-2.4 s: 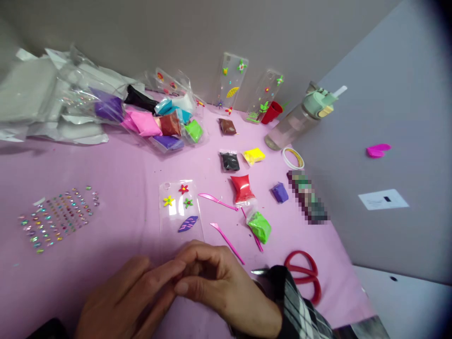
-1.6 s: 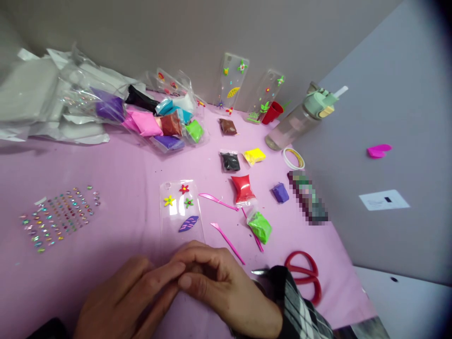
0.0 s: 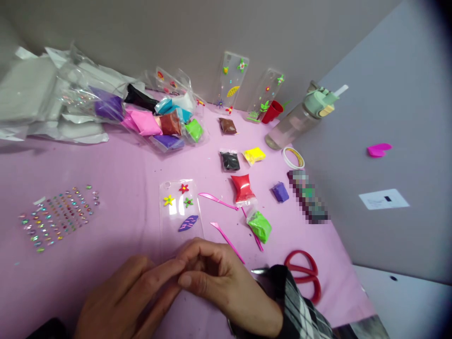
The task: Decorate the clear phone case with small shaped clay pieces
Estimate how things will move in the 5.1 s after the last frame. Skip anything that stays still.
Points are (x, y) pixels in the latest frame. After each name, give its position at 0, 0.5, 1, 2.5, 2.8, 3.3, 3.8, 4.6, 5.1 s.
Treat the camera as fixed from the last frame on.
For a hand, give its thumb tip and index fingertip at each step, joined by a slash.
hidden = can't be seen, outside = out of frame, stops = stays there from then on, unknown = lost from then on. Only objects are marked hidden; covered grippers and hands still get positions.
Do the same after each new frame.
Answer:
right hand: (177, 283)/(174, 274) (176, 282)/(165, 279) (172, 294)/(170, 276) (174, 282)/(166, 281) (174, 284)/(167, 280) (173, 286)/(171, 277) (174, 284)/(169, 279) (174, 283)/(163, 280) (173, 288)/(172, 276)

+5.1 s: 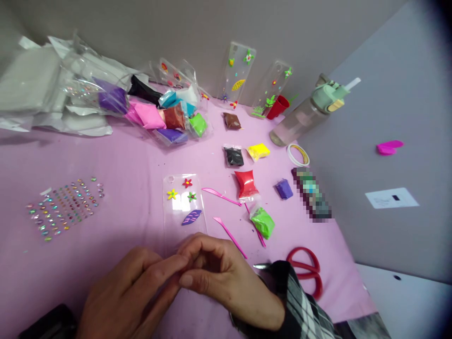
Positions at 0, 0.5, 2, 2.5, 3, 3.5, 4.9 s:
right hand: (178, 278)/(176, 268) (180, 271)/(170, 271) (181, 270)/(173, 269) (181, 271)/(170, 268) (178, 283)/(174, 269) (180, 273)/(171, 271) (181, 265)/(176, 265)

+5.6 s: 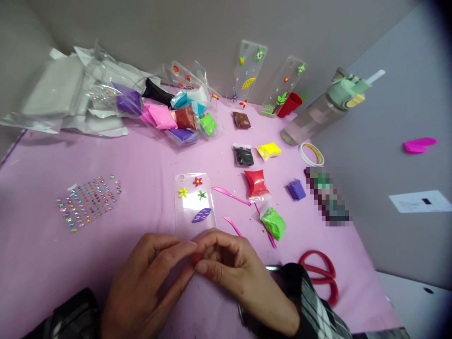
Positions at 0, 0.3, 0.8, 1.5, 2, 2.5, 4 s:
small reddish-brown clay piece: (196, 256) (201, 251) (199, 256) (198, 262) stops
left hand: (185, 269)/(197, 248) (175, 253)/(186, 235) (174, 257)/(185, 238) (197, 266)/(187, 267) (194, 265)/(194, 270) (190, 264)/(192, 267) (188, 264)/(188, 266)
right hand: (192, 267)/(192, 260) (196, 260)/(199, 256) (193, 269)/(198, 258) (193, 272)/(190, 265) (198, 279)/(188, 271) (199, 277)/(196, 275) (200, 273)/(197, 269)

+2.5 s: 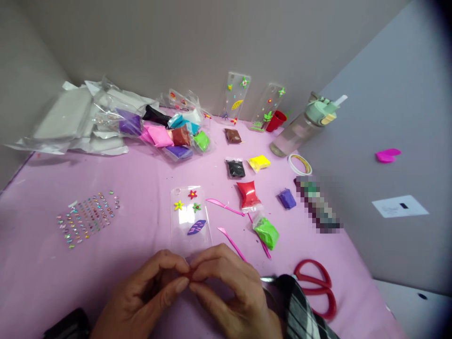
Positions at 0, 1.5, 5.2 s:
right hand: (192, 287)/(189, 284) (193, 283)/(190, 279) (327, 208)/(326, 191)

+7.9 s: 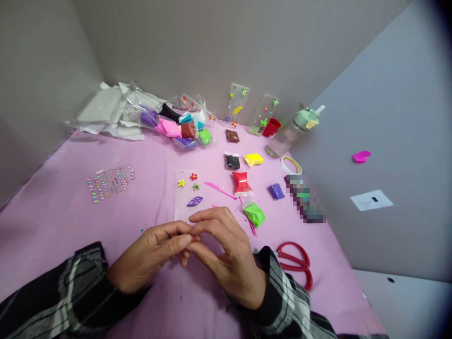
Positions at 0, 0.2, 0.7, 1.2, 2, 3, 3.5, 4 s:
left hand: (193, 236)/(197, 244) (193, 233)/(198, 243) (191, 232)/(198, 239) (187, 222)/(200, 223) (191, 224)/(199, 230) (192, 232)/(194, 235) (191, 243)/(187, 241) (190, 242)/(189, 240)

